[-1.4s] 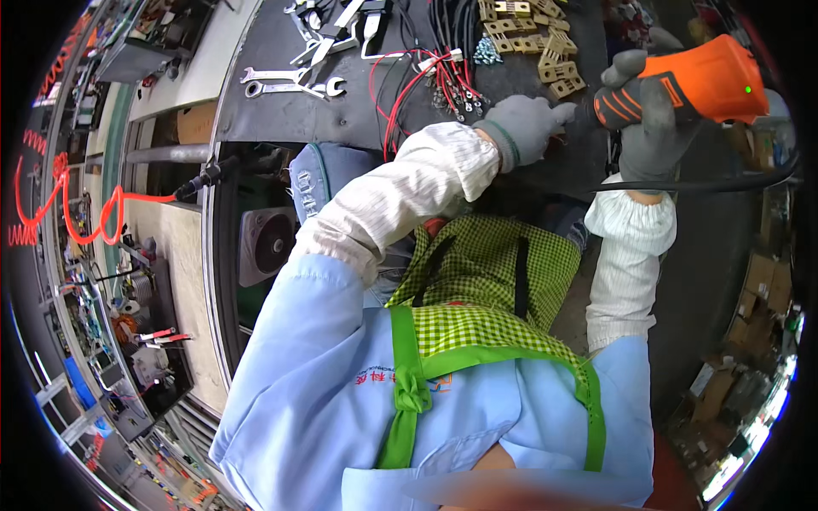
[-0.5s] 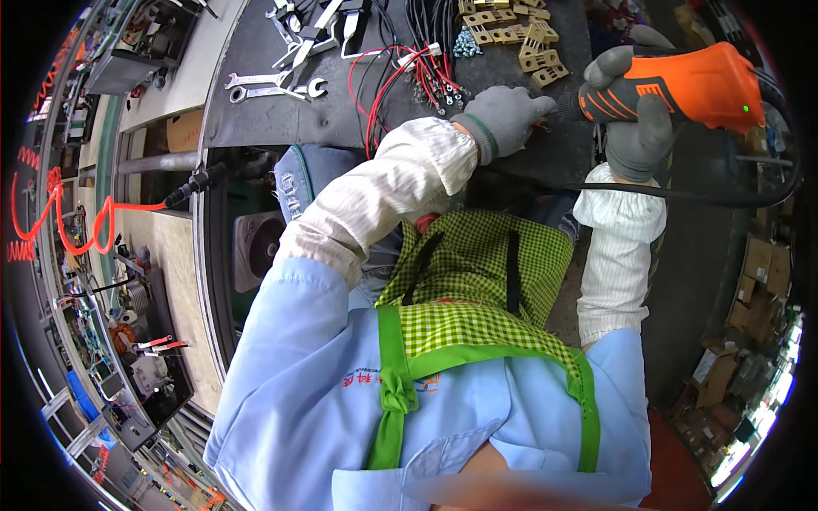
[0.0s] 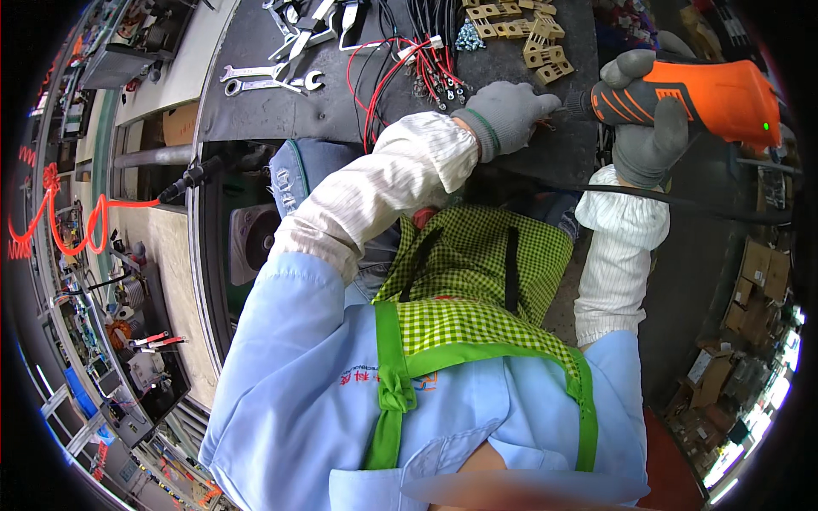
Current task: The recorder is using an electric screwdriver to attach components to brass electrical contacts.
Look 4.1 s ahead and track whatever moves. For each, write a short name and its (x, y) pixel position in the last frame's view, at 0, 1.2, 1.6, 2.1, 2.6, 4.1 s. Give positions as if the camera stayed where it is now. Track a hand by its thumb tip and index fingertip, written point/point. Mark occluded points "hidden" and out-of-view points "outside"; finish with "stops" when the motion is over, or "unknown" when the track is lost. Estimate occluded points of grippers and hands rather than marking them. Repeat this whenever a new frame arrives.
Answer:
orange electric screwdriver: (680, 100) (708, 188) (675, 159) (694, 195) (713, 291) (724, 256)
small silver screw: hidden hidden hidden hidden (568, 104) (598, 113)
left hand: (530, 128)/(542, 109) (531, 87)/(512, 52) (472, 48)/(481, 42) (501, 21)/(497, 12) (555, 91)/(570, 107) (516, 119)/(524, 101)
right hand: (665, 102)/(645, 41) (707, 185)/(716, 126) (647, 148)/(669, 105) (675, 169)/(696, 136) (717, 350)/(764, 260) (739, 285)/(736, 203)

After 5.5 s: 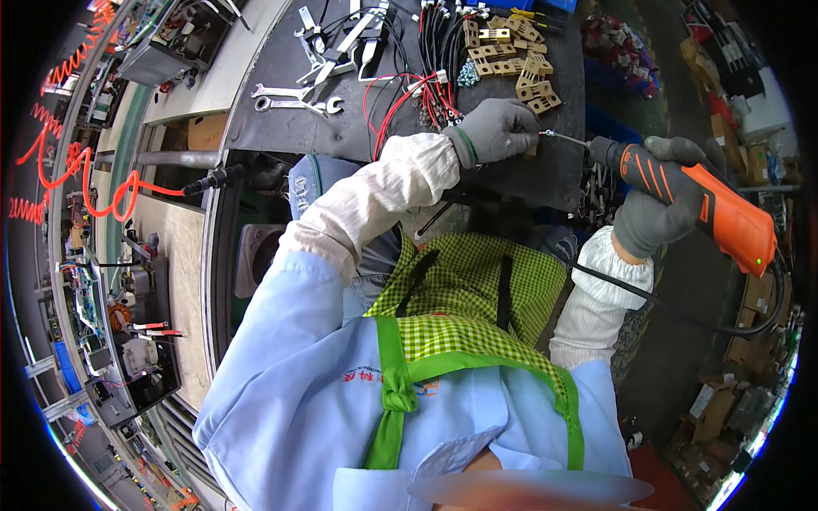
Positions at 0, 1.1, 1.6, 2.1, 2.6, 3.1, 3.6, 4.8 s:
orange electric screwdriver: (690, 194) (619, 68) (576, 28) (616, 65) (618, 74) (626, 75) (677, 195) (649, 190)
slotted brass contact: (532, 144) (529, 144) (529, 144) (529, 145) (531, 148) (539, 148) outside outside
red and black wire lead: (437, 215) hidden hidden (454, 209) (474, 204) (471, 206) hidden (340, 8)
left hand: (532, 144)/(532, 135) (516, 147)/(530, 140) (516, 158)/(524, 123) (521, 153)/(526, 134) (524, 162)/(549, 135) (528, 164)/(550, 138) outside (471, 93)/(477, 87)
right hand: (690, 175)/(701, 135) (567, 101)/(573, 89) (545, 59)/(566, 39) (569, 71)/(590, 48) (567, 81)/(575, 43) (576, 81)/(589, 46) (650, 179)/(672, 143) (609, 169)/(635, 138)

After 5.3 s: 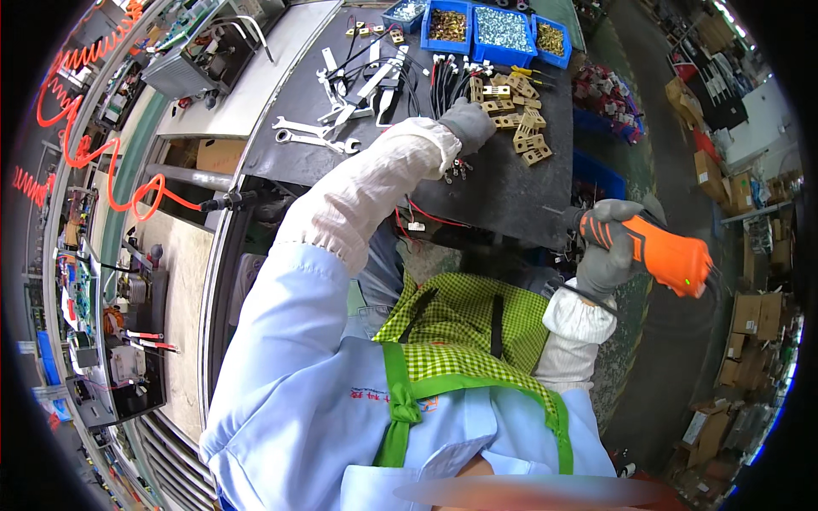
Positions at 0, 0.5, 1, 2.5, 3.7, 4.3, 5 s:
orange electric screwdriver: (643, 245) (671, 254) (664, 265) (681, 259) (672, 259) (668, 255) (665, 238)
slotted brass contact: hidden hidden hidden (523, 140) (508, 179) stops
red and black wire lead: hidden hidden hidden hidden hidden (426, 76) (437, 160)
small silver screw: hidden hidden (527, 167) (568, 163) (555, 187) (546, 188) (538, 176)
left hand: (471, 139)/(479, 134) (479, 93)/(482, 91) (508, 149)/(529, 161) (528, 148)/(511, 129) (462, 158)/(472, 151) (438, 30)/(443, 33) (485, 137)/(489, 135)
right hand: (618, 228)/(642, 195) (683, 287)/(698, 204) (683, 324)/(697, 228) (698, 290)/(712, 224) (691, 286)/(673, 220) (682, 269)/(689, 217) (678, 250)/(688, 192)

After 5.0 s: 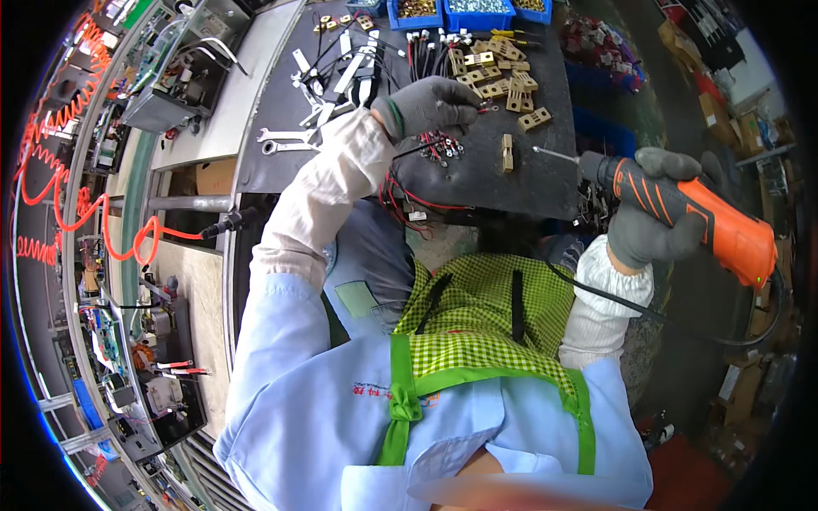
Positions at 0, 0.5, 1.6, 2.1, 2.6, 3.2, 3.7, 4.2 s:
orange electric screwdriver: (684, 208) (659, 163) (643, 145) (647, 156) (645, 155) (628, 139) (585, 78) (583, 75)
red and black wire lead: (428, 144) (440, 158) (483, 159) hidden hidden hidden hidden hidden
small silver screw: (536, 149) (510, 132) (503, 152) (505, 149) (504, 151) (501, 156) hidden hidden
left hand: (475, 113)/(480, 109) (497, 139)/(497, 135) (508, 151)/(505, 155) (507, 154)/(502, 149) (505, 157)/(503, 149) (508, 161)/(505, 152) (516, 179)/(511, 127) (516, 180)/(513, 140)
right hand: (699, 224)/(705, 152) (662, 159)/(660, 103) (619, 141)/(624, 95) (642, 150)/(635, 101) (642, 147)/(636, 100) (606, 129)/(612, 93) (546, 84)/(547, 64) (541, 81)/(540, 77)

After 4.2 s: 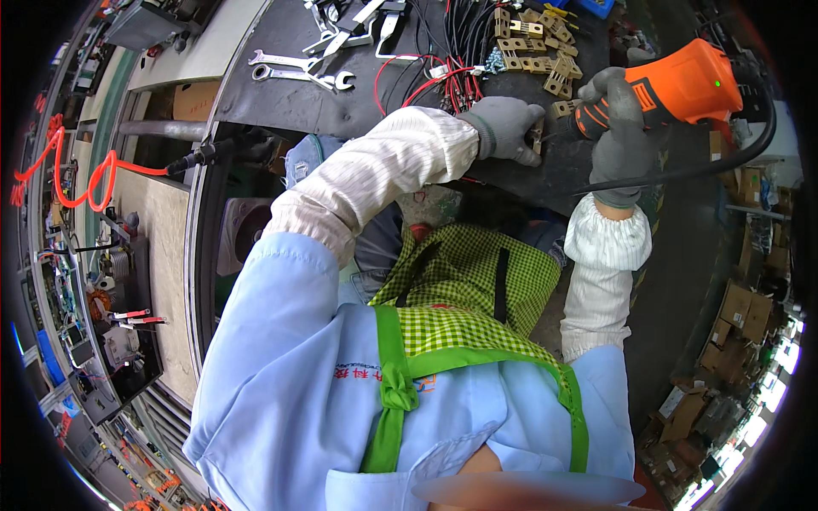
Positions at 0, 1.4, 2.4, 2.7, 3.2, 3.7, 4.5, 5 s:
orange electric screwdriver: (658, 93) (698, 222) (721, 262) (716, 260) (706, 201) (697, 187) (690, 167) (677, 156)
red and black wire lead: hidden (415, 130) (415, 130) (415, 130) (368, 133) (364, 134) stops
small silver screw: hidden hidden (562, 113) (561, 118) (572, 127) (557, 128) (547, 130) hidden
left hand: (532, 161)/(535, 118) (480, 77)/(480, 65) (542, 100)/(564, 115) (535, 100)/(558, 113) (530, 128)/(521, 113) (526, 135)/(517, 131) (523, 130)/(525, 120) (522, 127)/(527, 120)
right hand: (613, 79)/(609, 73) (694, 227)/(690, 161) (731, 308)/(759, 223) (725, 313)/(756, 227) (717, 203)/(694, 142) (702, 177)/(705, 132) (686, 158)/(689, 117) (663, 140)/(669, 102)

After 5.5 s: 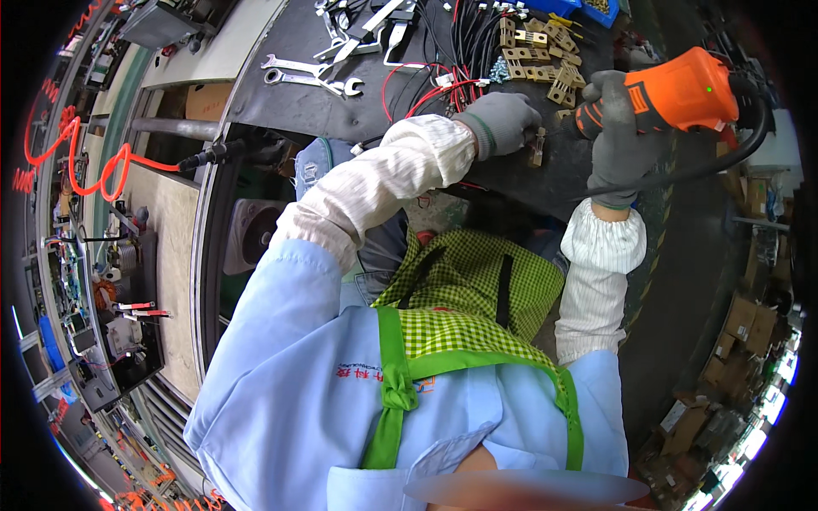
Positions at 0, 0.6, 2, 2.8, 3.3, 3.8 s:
orange electric screwdriver: (658, 97) (662, 92) (720, 230) (667, 215) (668, 220) (673, 213)
slotted brass contact: (565, 116) (565, 116) (565, 116) (565, 116) (582, 115) hidden
left hand: (530, 134)/(533, 125) (539, 175)/(545, 128) (550, 41)/(537, 27) outside (572, 125)/(569, 112) (548, 160)/(539, 147)
right hand: (611, 83)/(609, 72) (615, 82)/(609, 82) (699, 210)/(717, 157) (621, 195)/(646, 156) (629, 187)/(657, 167) (639, 189)/(665, 164)

